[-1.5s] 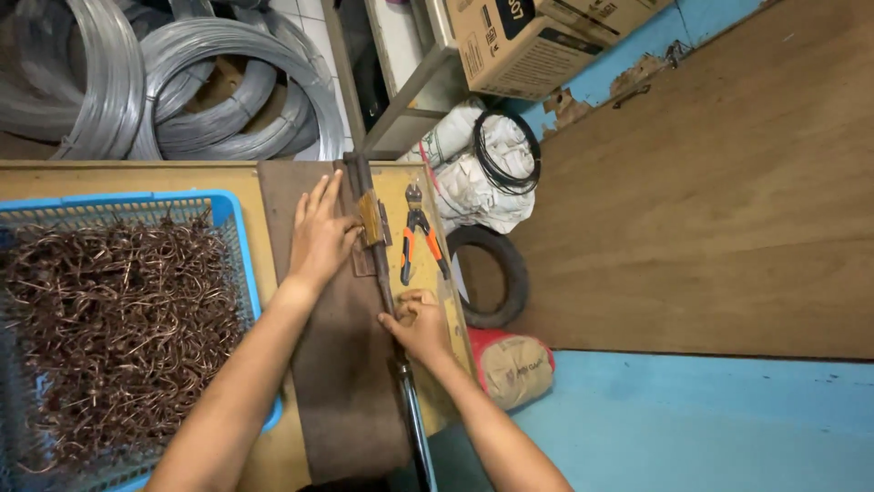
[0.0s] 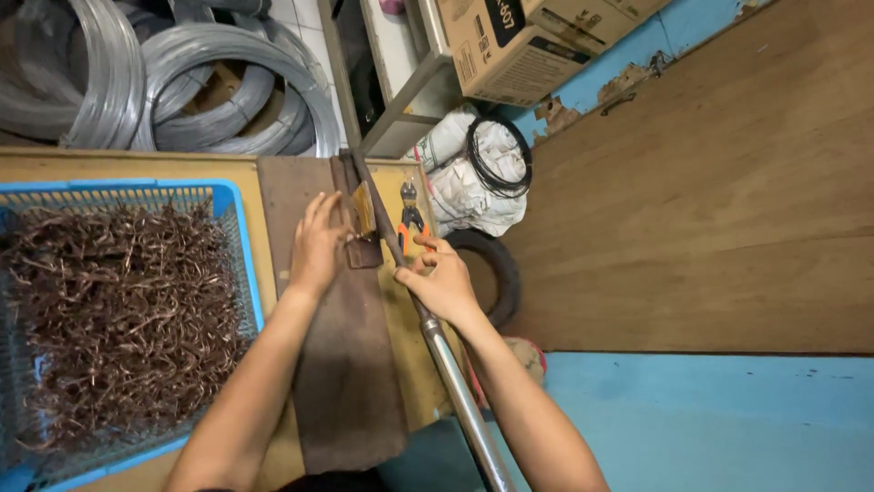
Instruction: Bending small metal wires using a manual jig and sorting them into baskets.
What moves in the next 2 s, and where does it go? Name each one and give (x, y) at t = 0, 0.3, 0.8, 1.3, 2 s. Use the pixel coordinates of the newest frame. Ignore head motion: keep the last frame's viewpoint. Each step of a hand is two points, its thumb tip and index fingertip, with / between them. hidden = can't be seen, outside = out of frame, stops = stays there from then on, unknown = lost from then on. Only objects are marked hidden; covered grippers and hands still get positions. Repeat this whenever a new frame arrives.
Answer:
metal lever handle of bending jig: (430, 325) (425, 331) (395, 348) (391, 355) (391, 355)
small copper wire piece: (361, 238) (362, 260) (344, 270) (333, 277) hidden
left hand: (349, 240)/(351, 238) (349, 263)/(351, 257) (324, 269)/(320, 266) (313, 278)/(313, 275) (83, 376)/(86, 368)
right hand: (396, 274)/(410, 280) (390, 279)/(404, 285) (375, 306)/(391, 311) (378, 285)/(398, 277) (130, 339)/(132, 326)

